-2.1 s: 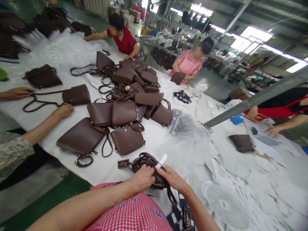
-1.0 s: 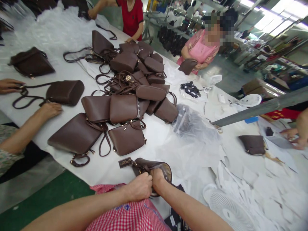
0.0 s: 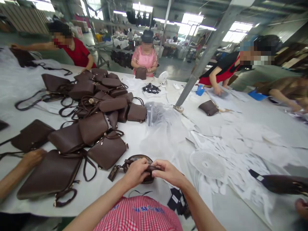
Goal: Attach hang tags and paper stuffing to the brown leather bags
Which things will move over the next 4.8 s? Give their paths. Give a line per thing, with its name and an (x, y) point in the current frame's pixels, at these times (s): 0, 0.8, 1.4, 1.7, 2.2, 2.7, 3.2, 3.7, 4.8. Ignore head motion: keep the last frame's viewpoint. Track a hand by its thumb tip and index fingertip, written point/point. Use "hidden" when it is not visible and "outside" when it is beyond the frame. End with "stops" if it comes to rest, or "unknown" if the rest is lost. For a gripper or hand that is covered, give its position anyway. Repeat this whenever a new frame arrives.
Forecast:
brown leather bag: (140, 169) (144, 169) (141, 168) (140, 170) (137, 167) (140, 172) (145, 178) (139, 178) (139, 177)
left hand: (148, 172)/(149, 170) (132, 160)/(133, 158) (149, 176)/(154, 171) (148, 175)/(151, 174) (143, 166)/(145, 166) (140, 167)/(138, 167) (128, 166)/(128, 168) (127, 168)/(129, 169) (131, 171)/(131, 167)
right hand: (154, 174)/(152, 172) (158, 176)/(156, 171) (155, 175)/(153, 173) (156, 180)/(151, 174) (148, 172)/(146, 167) (153, 176)/(151, 171) (165, 182)/(160, 174) (142, 176)/(136, 161) (132, 169)/(131, 169)

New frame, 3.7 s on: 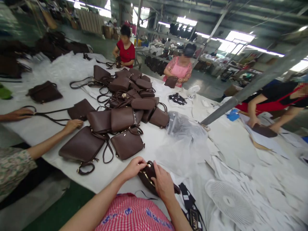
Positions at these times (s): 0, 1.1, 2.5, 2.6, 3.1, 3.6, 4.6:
brown leather bag: (153, 179) (154, 178) (163, 182) (164, 183) (163, 184) (165, 185) (166, 179)
left hand: (145, 165)/(145, 166) (146, 169)/(147, 165) (155, 181)/(156, 179) (156, 182)/(157, 180) (152, 182)/(153, 183) (150, 183)/(153, 186) (161, 184)/(162, 186)
right hand: (154, 178)/(152, 161) (150, 167)/(147, 167) (163, 179)/(162, 184) (163, 180)/(162, 184) (163, 182)/(163, 185) (160, 184)/(159, 188) (173, 181)/(172, 185)

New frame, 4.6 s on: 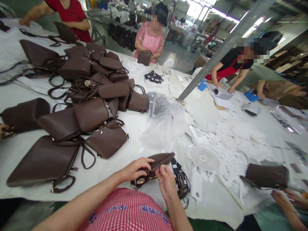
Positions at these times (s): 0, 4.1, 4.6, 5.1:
brown leather bag: (154, 166) (227, 149) stops
white desk fan: (203, 157) (203, 157) (222, 152) (228, 155)
left hand: (149, 174)/(151, 174) (168, 158)/(176, 143) (203, 151)/(209, 146) (214, 157)/(215, 151)
right hand: (160, 166)/(160, 168) (197, 154)/(194, 150) unknown

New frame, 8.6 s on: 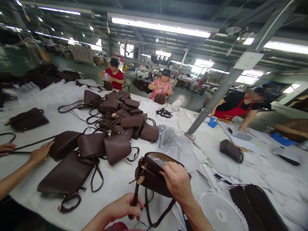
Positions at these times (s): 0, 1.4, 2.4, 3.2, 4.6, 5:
brown leather bag: (160, 175) (151, 182) (151, 182) (151, 182) (146, 185) (145, 185)
black hang tag: hidden hidden (189, 213) (180, 200) hidden hidden
left hand: (142, 212)/(144, 206) (129, 193)/(129, 187) (138, 198)/(140, 193) (159, 206)/(159, 214) (133, 185)/(137, 172) (133, 185)/(136, 172)
right hand: (160, 169)/(162, 173) (197, 230)/(193, 220) (192, 211)/(191, 211) (187, 199)/(191, 196) (140, 166)/(142, 170) (139, 167)/(141, 170)

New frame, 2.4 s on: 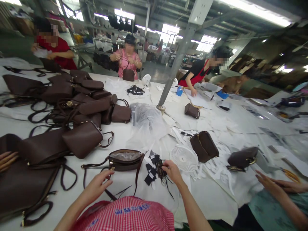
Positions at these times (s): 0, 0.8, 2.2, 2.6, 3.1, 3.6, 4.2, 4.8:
brown leather bag: (125, 160) (125, 160) (120, 165) (120, 166) (120, 167) (114, 169) stops
black hang tag: (161, 169) (152, 165) hidden hidden hidden hidden hidden hidden
left hand: (113, 180)/(115, 174) (130, 179)/(131, 185) (107, 171)/(110, 158) (107, 170)/(110, 158) (109, 162)/(110, 161) (96, 168)/(97, 166) (96, 164)/(97, 161) (97, 164)/(98, 164)
right hand: (163, 167)/(163, 167) (155, 162)/(159, 158) (110, 152)/(114, 154) (110, 152)/(114, 154) (110, 155)/(112, 158) (102, 163)/(103, 165) (103, 161)/(104, 164) (103, 159)/(105, 161)

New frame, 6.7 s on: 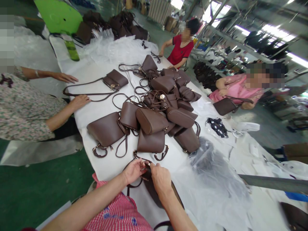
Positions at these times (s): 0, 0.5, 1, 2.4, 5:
brown leather bag: (159, 187) (159, 187) (166, 191) outside (169, 206)
left hand: (142, 160)/(143, 165) (145, 172)/(143, 170) unknown
right hand: (156, 169)/(152, 168) (154, 171)/(153, 164) (162, 182)/(162, 177) outside/(186, 218) unknown

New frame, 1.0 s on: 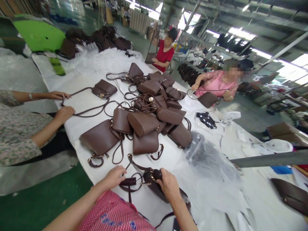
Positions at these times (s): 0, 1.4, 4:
brown leather bag: (165, 189) outside (164, 198)
right hand: (160, 180)/(159, 176) (176, 214)/(176, 201) unknown

